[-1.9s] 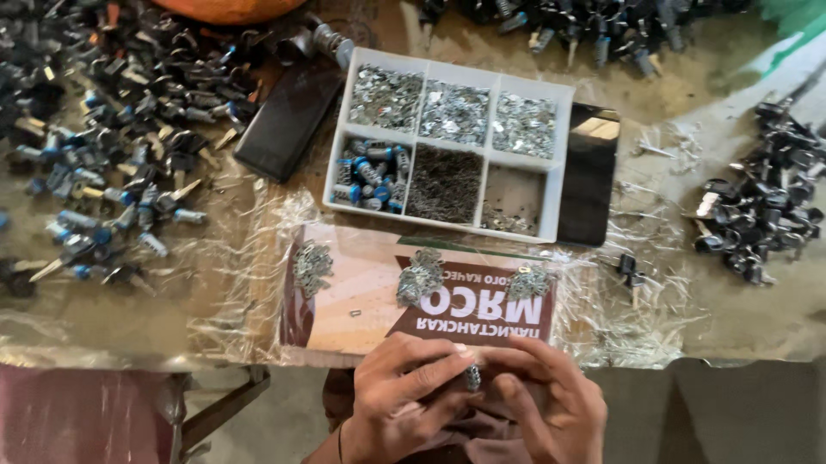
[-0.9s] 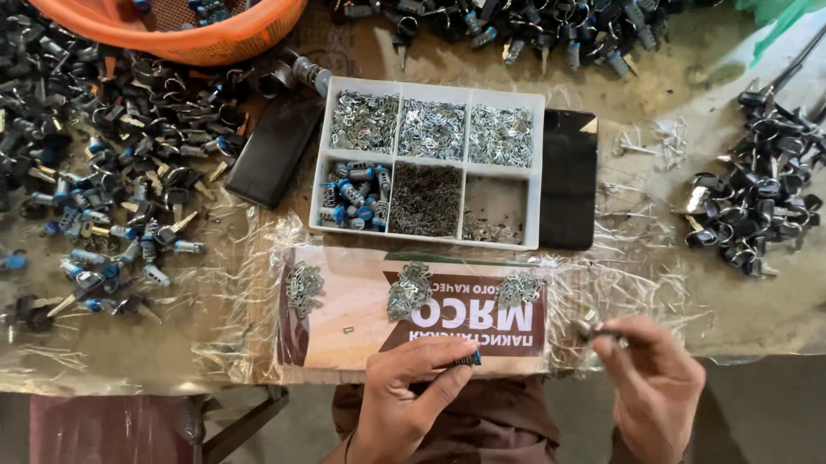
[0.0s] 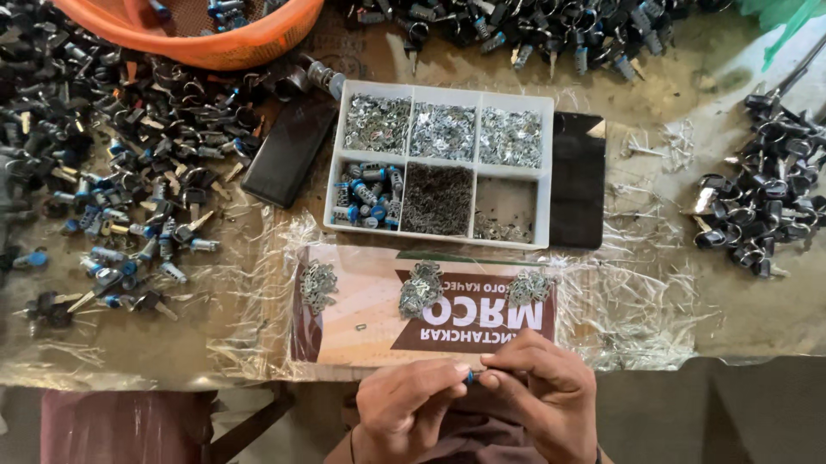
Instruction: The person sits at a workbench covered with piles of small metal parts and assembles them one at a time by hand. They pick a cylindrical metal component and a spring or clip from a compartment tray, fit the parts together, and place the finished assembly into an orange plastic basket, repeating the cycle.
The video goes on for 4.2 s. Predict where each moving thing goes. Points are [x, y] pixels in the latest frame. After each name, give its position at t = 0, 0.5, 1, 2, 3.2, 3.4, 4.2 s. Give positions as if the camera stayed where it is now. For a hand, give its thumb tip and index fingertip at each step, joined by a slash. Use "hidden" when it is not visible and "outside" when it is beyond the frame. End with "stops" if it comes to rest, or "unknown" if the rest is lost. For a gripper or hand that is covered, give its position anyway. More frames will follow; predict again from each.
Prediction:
blue-capped metal lock cylinder: [467, 378] [462, 381] [391, 351] [422, 365] [480, 369] [526, 86] hidden
black-headed keys on a ring: [497, 375] [499, 382] [556, 365] [478, 364] [513, 369] [542, 134] hidden
left hand: [461, 381]/[459, 370] [457, 382]/[453, 372] [381, 363]/[392, 356] [412, 358]/[411, 352] [383, 351]/[375, 338] [337, 346]/[328, 330] [357, 311]/[282, 265]
right hand: [486, 380]/[487, 364] [495, 388]/[494, 366] [579, 356]/[573, 341] [477, 372]/[479, 351] [514, 368]/[509, 354] [573, 184]/[568, 146] [456, 389]/[450, 375]

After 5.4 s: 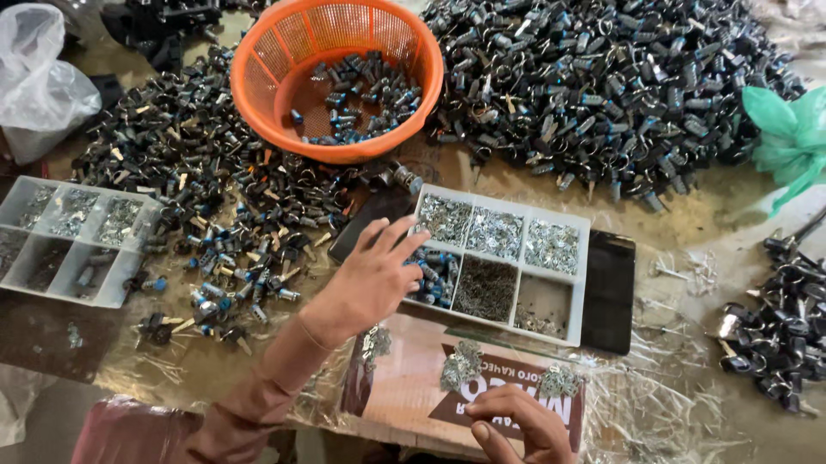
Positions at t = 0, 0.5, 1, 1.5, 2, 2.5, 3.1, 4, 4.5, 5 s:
blue-capped metal lock cylinder: hidden [485, 357] [459, 295] [464, 286] [464, 286] [468, 286] [467, 290] stops
left hand: [413, 285]/[415, 278] [475, 368]/[473, 334] [458, 313]/[450, 278] [467, 302]/[461, 265] [468, 306]/[462, 267] [470, 305]/[465, 268] [474, 308]/[467, 270] stops
right hand: [478, 424]/[477, 412] [493, 369]/[487, 353] [480, 293]/[486, 275] [477, 282]/[478, 276] [484, 285]/[487, 282] [486, 296]/[488, 297] [487, 297]/[486, 293] [490, 297]/[491, 295] [491, 298]/[491, 297] [495, 290]/[498, 295]

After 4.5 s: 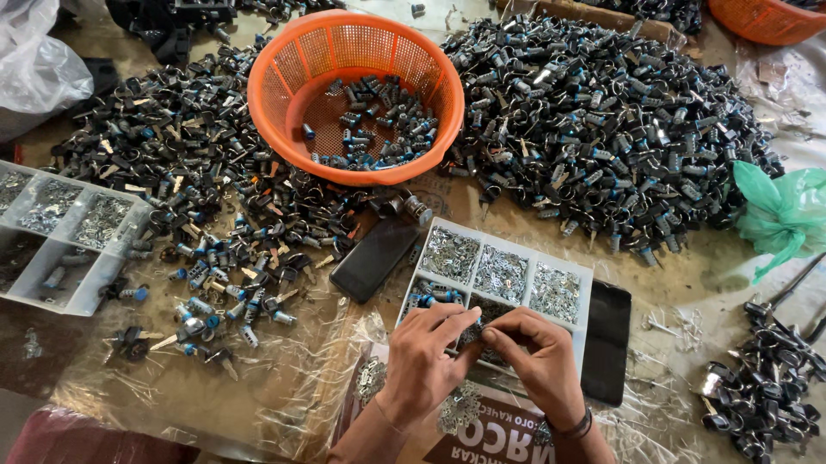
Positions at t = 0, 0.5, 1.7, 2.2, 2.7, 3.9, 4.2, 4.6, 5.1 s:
blue-capped metal lock cylinder: [470, 333] [472, 332] [474, 334] [476, 337] [477, 338] [492, 340] [480, 327] [477, 327] [472, 329]
left hand: [479, 343]/[476, 309] [478, 345]/[476, 308] [482, 342]/[480, 308] [480, 349]/[482, 312] [481, 349]/[483, 315] [496, 363]/[495, 322] [480, 346]/[481, 304] [481, 342]/[477, 303] [480, 342]/[474, 308]
right hand: [489, 335]/[489, 334] [495, 329]/[497, 333] [492, 332]/[492, 329] [497, 330]/[495, 333] [493, 331]/[492, 332] [510, 325]/[512, 313] [495, 313]/[499, 302] [493, 331]/[492, 323] [492, 336]/[493, 326]

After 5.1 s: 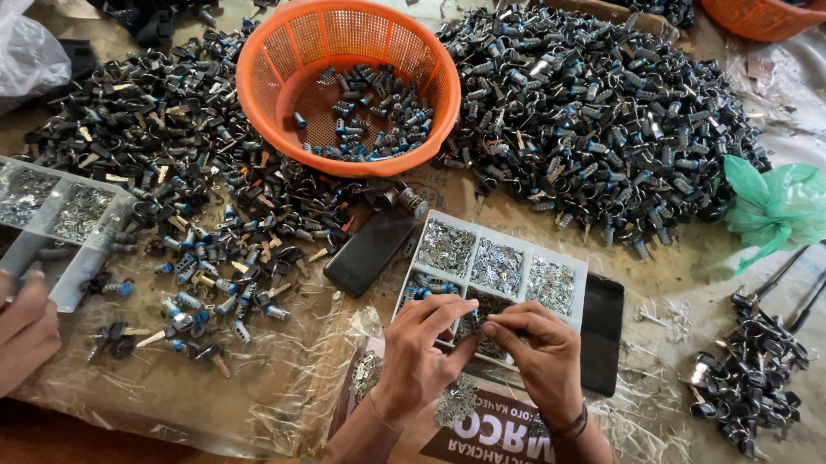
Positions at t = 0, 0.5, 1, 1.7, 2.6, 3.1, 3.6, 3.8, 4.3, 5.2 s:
right hand: [488, 330]/[489, 320] [492, 322]/[487, 326] [491, 333]/[493, 329] [484, 310]/[487, 300] [489, 337]/[487, 329] [483, 319]/[484, 304] [491, 310]/[492, 305] [494, 323]/[503, 308] [489, 326]/[497, 308] [487, 330]/[497, 314]

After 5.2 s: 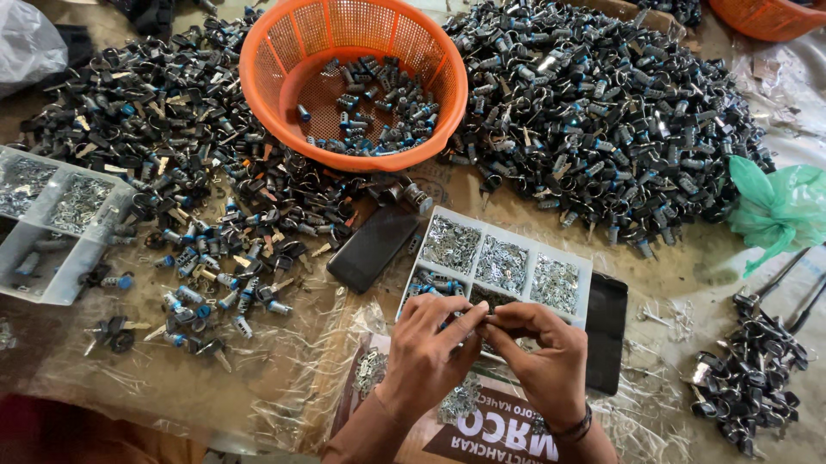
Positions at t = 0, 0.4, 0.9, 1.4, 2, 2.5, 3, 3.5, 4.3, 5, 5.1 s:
blue-capped metal lock cylinder: [480, 325] [479, 325] [480, 324] [480, 326] [477, 324] [473, 317] [469, 326] [464, 329] [456, 320] [470, 407] [474, 419]
black-headed keys on a ring: hidden hidden hidden hidden hidden hidden hidden hidden [709, 367] [510, 407] [509, 417]
left hand: [476, 335]/[484, 305] [476, 334]/[481, 304] [476, 332]/[483, 306] [476, 332]/[484, 305] [480, 336]/[477, 301] [479, 333]/[471, 299] [478, 339]/[474, 304] [467, 344]/[460, 310] [454, 332]/[455, 299] [464, 417]/[469, 394] [470, 427]/[476, 404]
right hand: [489, 329]/[499, 313] [493, 330]/[501, 309] [488, 328]/[500, 313] [491, 330]/[507, 310] [492, 318]/[501, 297] [493, 323]/[491, 314] [485, 332]/[486, 329] [619, 329]/[638, 320] [708, 382]/[715, 363] [513, 421]/[521, 403] [510, 428]/[518, 411]

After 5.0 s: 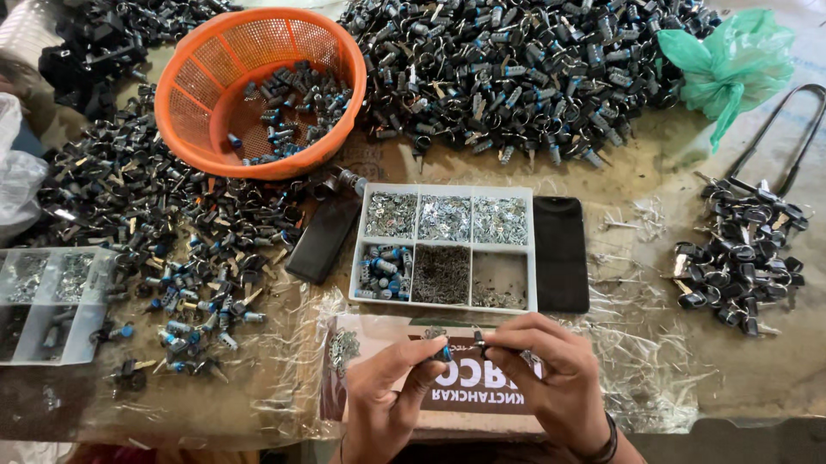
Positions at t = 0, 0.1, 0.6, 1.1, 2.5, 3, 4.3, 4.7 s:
blue-capped metal lock cylinder: [443, 352] [449, 362] [451, 378] [463, 386] [473, 400] [431, 382] [512, 448] [490, 443]
black-headed keys on a ring: [483, 343] [484, 353] [490, 369] [481, 379] [526, 397] [630, 349] [608, 342] [608, 342]
left hand: [440, 363]/[438, 340] [448, 370]/[446, 348] [448, 387]/[448, 364] [460, 396]/[456, 376] [472, 407]/[466, 390] [434, 390]/[424, 372] outside/[511, 422] [490, 456]/[485, 422]
right hand: [491, 355]/[491, 336] [490, 362]/[490, 343] [499, 379]/[499, 359] [478, 402]/[476, 357] [510, 405]/[512, 387] [617, 353]/[634, 328] [525, 452]/[520, 433] [522, 445]/[522, 426]

